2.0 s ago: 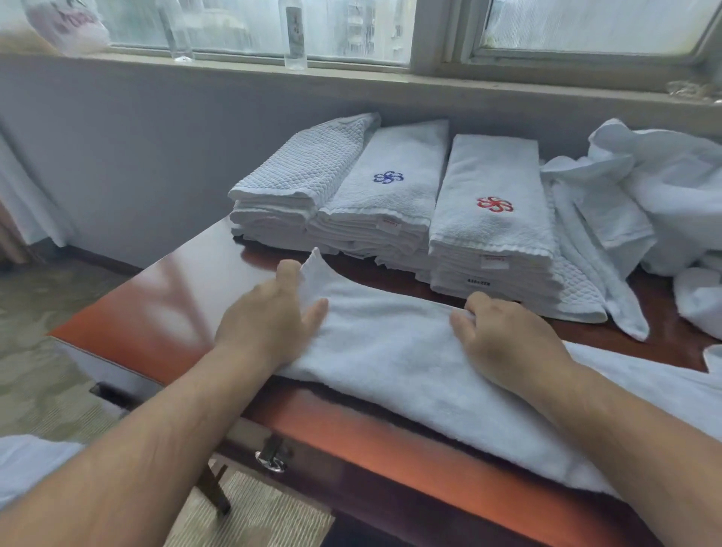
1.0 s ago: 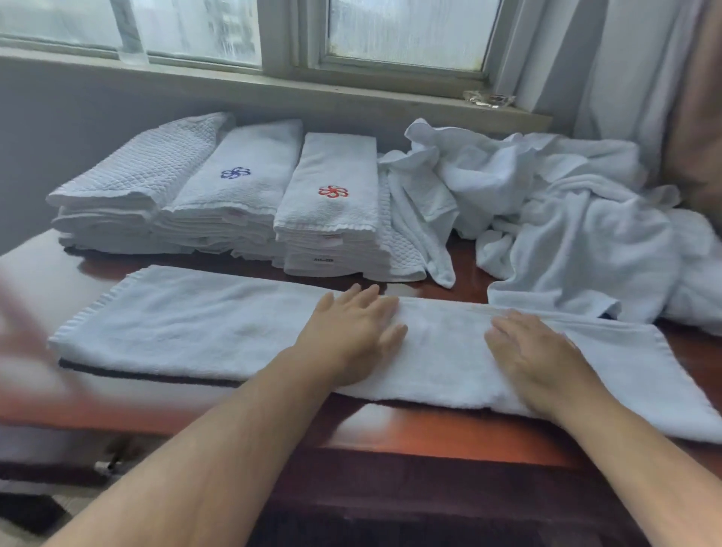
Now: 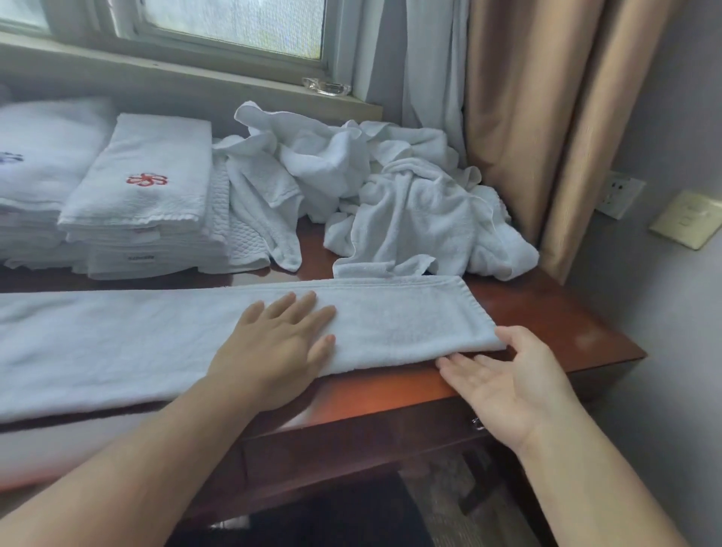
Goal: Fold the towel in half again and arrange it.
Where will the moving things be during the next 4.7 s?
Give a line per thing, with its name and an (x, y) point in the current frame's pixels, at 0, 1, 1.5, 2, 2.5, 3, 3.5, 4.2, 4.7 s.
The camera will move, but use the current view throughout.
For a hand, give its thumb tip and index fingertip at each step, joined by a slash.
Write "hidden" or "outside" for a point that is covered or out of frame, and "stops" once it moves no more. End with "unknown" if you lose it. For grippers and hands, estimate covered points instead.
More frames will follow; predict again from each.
white towel with blue flower: (192, 344) (73, 352) (38, 346) outside outside outside outside outside outside
left hand: (329, 332)/(333, 298) (210, 256)/(246, 280) (82, 337)/(90, 338) outside outside outside outside outside outside
right hand: (483, 332)/(463, 350) (366, 256)/(358, 262) (128, 374)/(90, 363) (84, 317)/(70, 315) outside outside (29, 283)/(27, 303) (73, 290)/(57, 268) outside

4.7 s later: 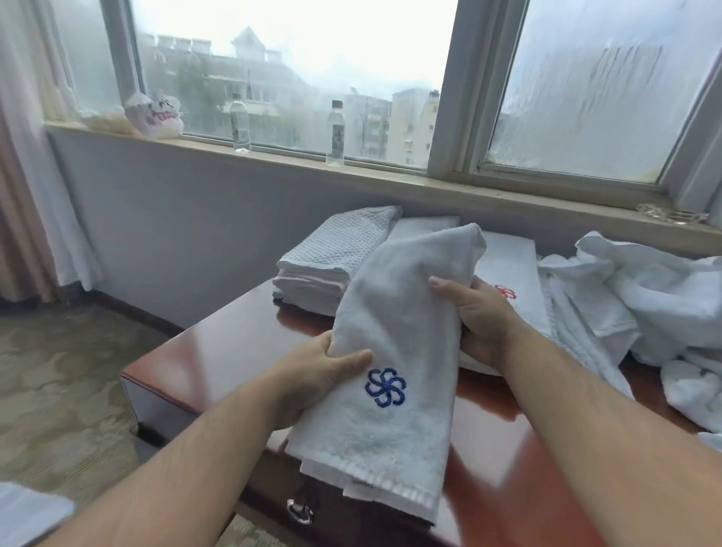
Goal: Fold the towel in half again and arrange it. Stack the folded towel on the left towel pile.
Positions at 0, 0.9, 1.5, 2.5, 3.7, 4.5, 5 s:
white towel with blue flower: (395, 355) (346, 248) (335, 257) (344, 260) (367, 218) stops
left hand: (378, 358)/(367, 348) (338, 220)/(335, 239) (321, 226)/(309, 240) (356, 247)/(328, 228) (624, 388)/(624, 363) (626, 371)/(598, 335) (602, 359)/(608, 342)
right hand: (429, 281)/(423, 272) (380, 193)/(374, 201) (384, 202)/(382, 211) (357, 216)/(356, 217) outside outside (600, 355)/(605, 361)

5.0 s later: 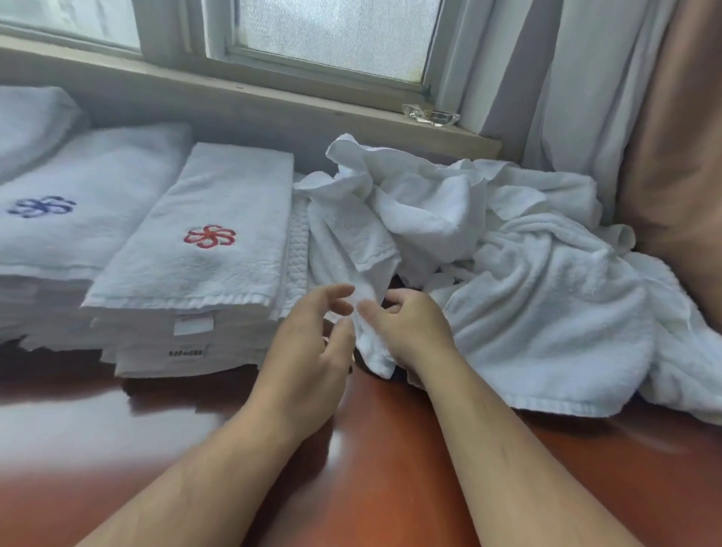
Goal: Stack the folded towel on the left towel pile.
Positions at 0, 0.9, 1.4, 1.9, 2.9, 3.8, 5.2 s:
white towel with red flower: (355, 254) (367, 370) (352, 388) (374, 405) (390, 388) (450, 409) outside
left hand: (345, 312)/(352, 285) (356, 327)/(359, 286) (337, 342)/(382, 312) (367, 427)/(392, 445) (365, 384)/(376, 393) (342, 477)/(394, 460) (256, 417)/(276, 399)
right hand: (358, 297)/(370, 299) (421, 313)/(407, 360) (468, 284)/(410, 290) (534, 260)/(469, 236) (459, 278)/(414, 312) (612, 429)/(601, 409) (379, 470)/(386, 442)

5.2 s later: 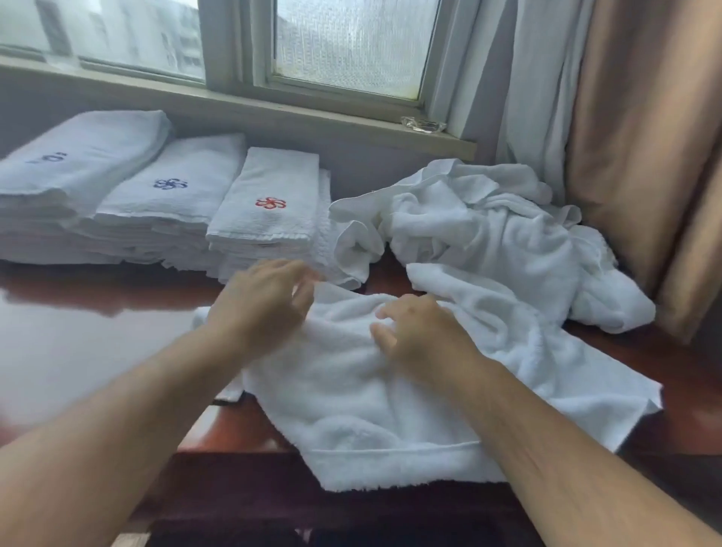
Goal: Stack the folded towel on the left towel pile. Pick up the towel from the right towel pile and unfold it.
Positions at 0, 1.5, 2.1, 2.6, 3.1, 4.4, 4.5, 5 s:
white towel with red flower: (423, 383) (379, 381) (308, 387) (337, 393) (330, 386) (327, 384) (327, 386) (316, 392)
left hand: (309, 281)/(317, 281) (266, 298)/(284, 300) (112, 347)/(93, 331) (249, 329)/(247, 303) (171, 285)/(171, 272) (430, 359)/(433, 329) (430, 357)/(425, 354) (418, 359)/(390, 352)
right hand: (374, 321)/(380, 317) (330, 311)/(336, 321) (276, 291)/(290, 306) (339, 324)/(359, 319) (264, 341)/(265, 321) (561, 303)/(559, 306) (520, 305)/(532, 289) (459, 318)/(468, 321)

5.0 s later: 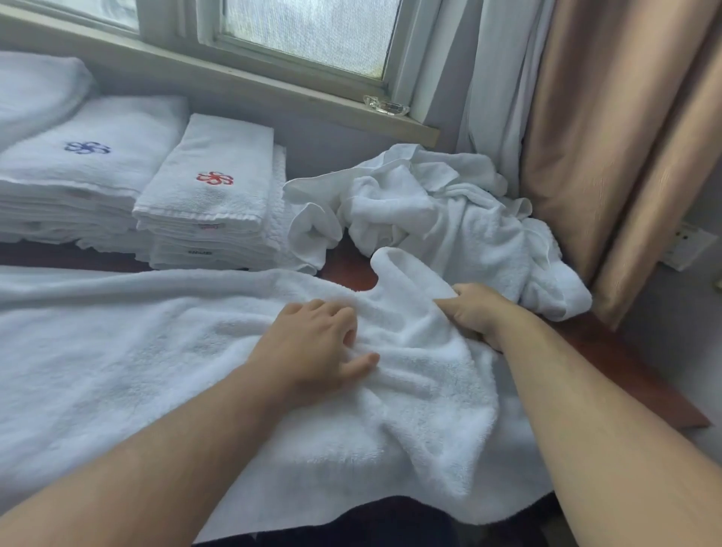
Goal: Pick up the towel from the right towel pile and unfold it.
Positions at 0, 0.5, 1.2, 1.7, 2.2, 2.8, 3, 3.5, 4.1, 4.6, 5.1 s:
white towel with red flower: (265, 389) (277, 379) (296, 389) (334, 369) (348, 371) (345, 370) (345, 376) (336, 393) (325, 396) (339, 403) (345, 403)
left hand: (375, 352)/(346, 344) (377, 387)/(388, 327) (282, 301)/(289, 280) (331, 270)/(332, 260) (333, 280)/(329, 271) (335, 278)/(348, 246) (357, 286)/(357, 248) (389, 339)/(392, 324) (367, 324)/(378, 322) (386, 347)/(399, 340) (386, 339)/(399, 344)
right hand: (418, 308)/(426, 310) (471, 297)/(475, 314) (379, 314)/(404, 301) (430, 290)/(435, 311) (431, 287)/(433, 306) (429, 288)/(431, 305) (440, 278)/(433, 293) (463, 262)/(451, 287) (450, 274)/(449, 298) (514, 288)/(509, 306) (549, 328)/(560, 351)

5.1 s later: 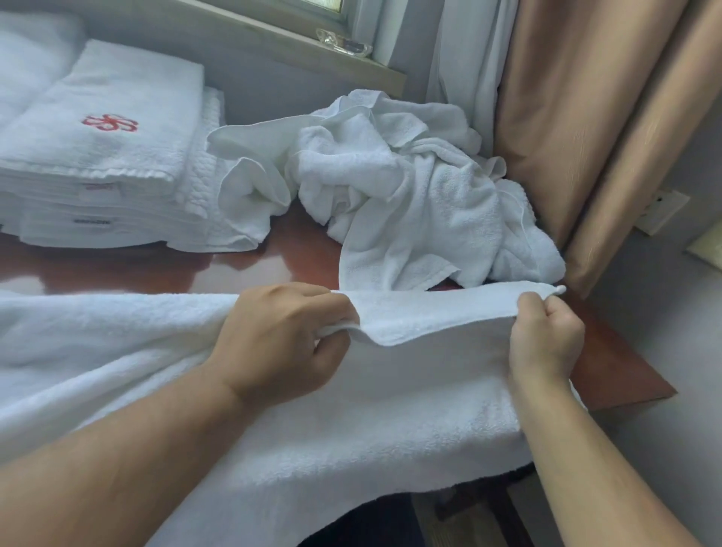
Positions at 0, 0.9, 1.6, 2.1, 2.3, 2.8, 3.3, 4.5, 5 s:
white towel with red flower: (288, 400) (291, 406) (267, 380) (228, 397) (224, 396) (178, 375) (153, 397) (106, 396) (116, 403)
left hand: (333, 326)/(350, 329) (338, 351)/(326, 356) (312, 300)/(337, 273) outside outside outside outside outside outside
right hand: (523, 302)/(534, 327) (403, 304)/(447, 287) (408, 282)/(405, 285) (23, 412)/(27, 399) (12, 416)/(13, 402) outside (20, 364)/(2, 319) outside outside

